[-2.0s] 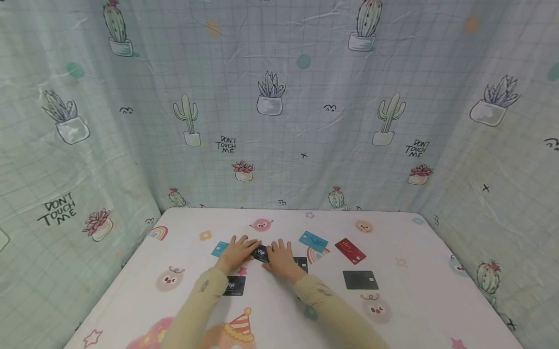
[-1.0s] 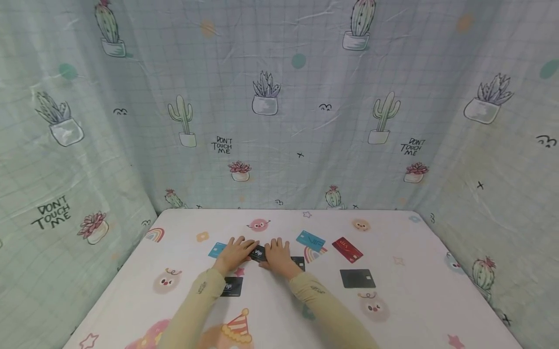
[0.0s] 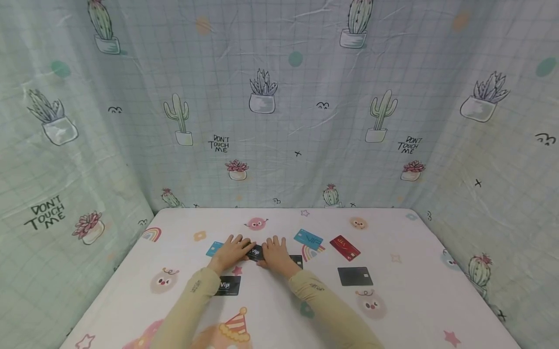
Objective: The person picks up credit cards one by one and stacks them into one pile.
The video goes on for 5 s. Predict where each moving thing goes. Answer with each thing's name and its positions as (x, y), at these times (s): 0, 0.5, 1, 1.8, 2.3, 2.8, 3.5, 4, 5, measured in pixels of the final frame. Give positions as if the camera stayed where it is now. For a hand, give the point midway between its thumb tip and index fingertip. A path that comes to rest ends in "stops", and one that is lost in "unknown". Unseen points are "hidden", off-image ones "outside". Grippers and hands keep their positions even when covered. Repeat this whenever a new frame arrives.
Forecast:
black VIP card: (255, 252) (254, 254) (254, 254) (257, 255) (261, 255) (267, 257) (273, 260) (278, 262) (289, 263)
left hand: (250, 252) (249, 254) (249, 254) (250, 256) (254, 258) (258, 260) (262, 264) (264, 266) (278, 267)
right hand: (259, 256) (258, 256) (260, 256) (262, 255) (267, 256) (272, 257) (279, 261) (283, 262) (296, 265)

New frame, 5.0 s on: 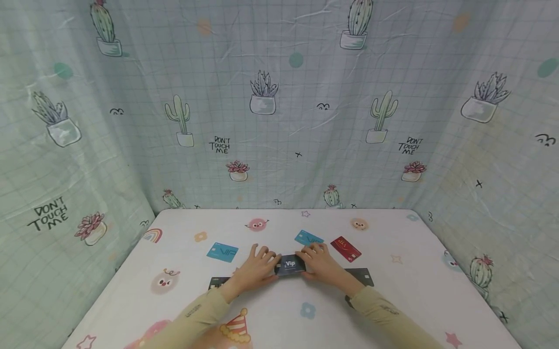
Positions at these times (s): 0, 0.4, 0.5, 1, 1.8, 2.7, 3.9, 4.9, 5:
left hand: (278, 267) (281, 266) (281, 266) (279, 265) (277, 264) (277, 266) (278, 265) (286, 253) (287, 252)
right hand: (296, 265) (299, 264) (299, 264) (298, 265) (296, 265) (296, 266) (299, 266) (308, 256) (309, 255)

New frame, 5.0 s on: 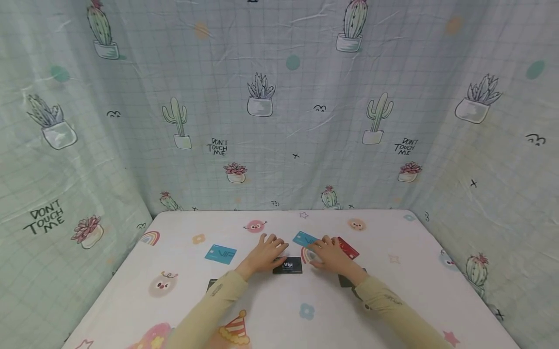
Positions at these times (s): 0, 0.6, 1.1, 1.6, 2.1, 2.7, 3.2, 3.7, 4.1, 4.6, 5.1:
left hand: (286, 253) (289, 243) (293, 240) (298, 244) stops
right hand: (307, 256) (314, 247) (316, 243) (314, 246) (310, 246) stops

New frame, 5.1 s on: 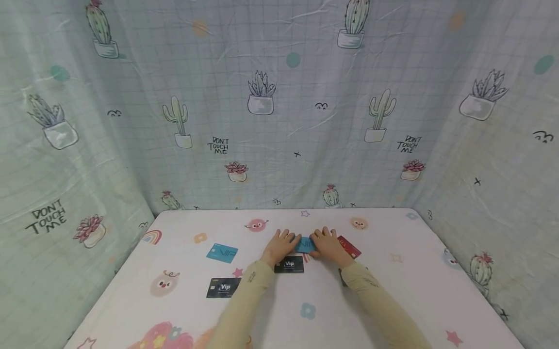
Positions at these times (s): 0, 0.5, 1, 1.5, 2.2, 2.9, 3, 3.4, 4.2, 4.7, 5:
blue VIP card: (306, 244) (305, 244) (304, 246) (302, 248) (297, 253) (291, 258) (292, 259) (291, 262) stops
left hand: (297, 244) (297, 243) (295, 245) (293, 248) (287, 255) (282, 260) (282, 261) (282, 264) stops
right hand: (309, 247) (310, 246) (308, 247) (306, 249) (301, 254) (297, 259) (297, 260) (296, 262) (295, 266) stops

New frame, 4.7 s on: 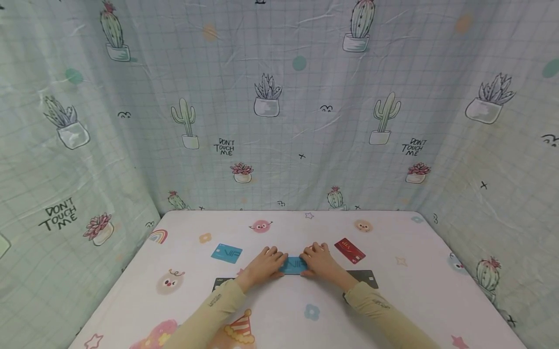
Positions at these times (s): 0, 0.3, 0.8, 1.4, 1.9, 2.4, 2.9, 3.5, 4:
left hand: (284, 267) (284, 267) (284, 266) (285, 267) (285, 266) (285, 266) (285, 267) (286, 272) (280, 279)

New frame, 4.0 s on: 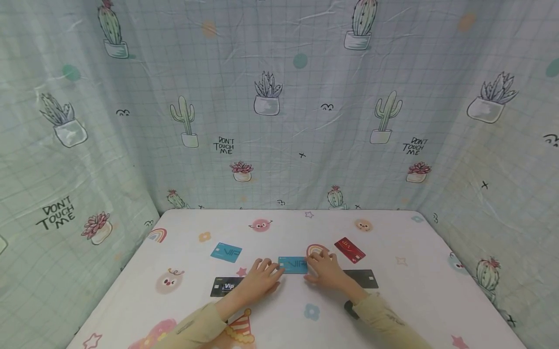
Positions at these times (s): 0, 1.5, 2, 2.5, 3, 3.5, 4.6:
left hand: (280, 278) (240, 302) (230, 299) (222, 293) (218, 289) stops
right hand: (302, 270) (274, 287) (266, 288) (257, 290) (250, 289) (247, 290) (239, 288)

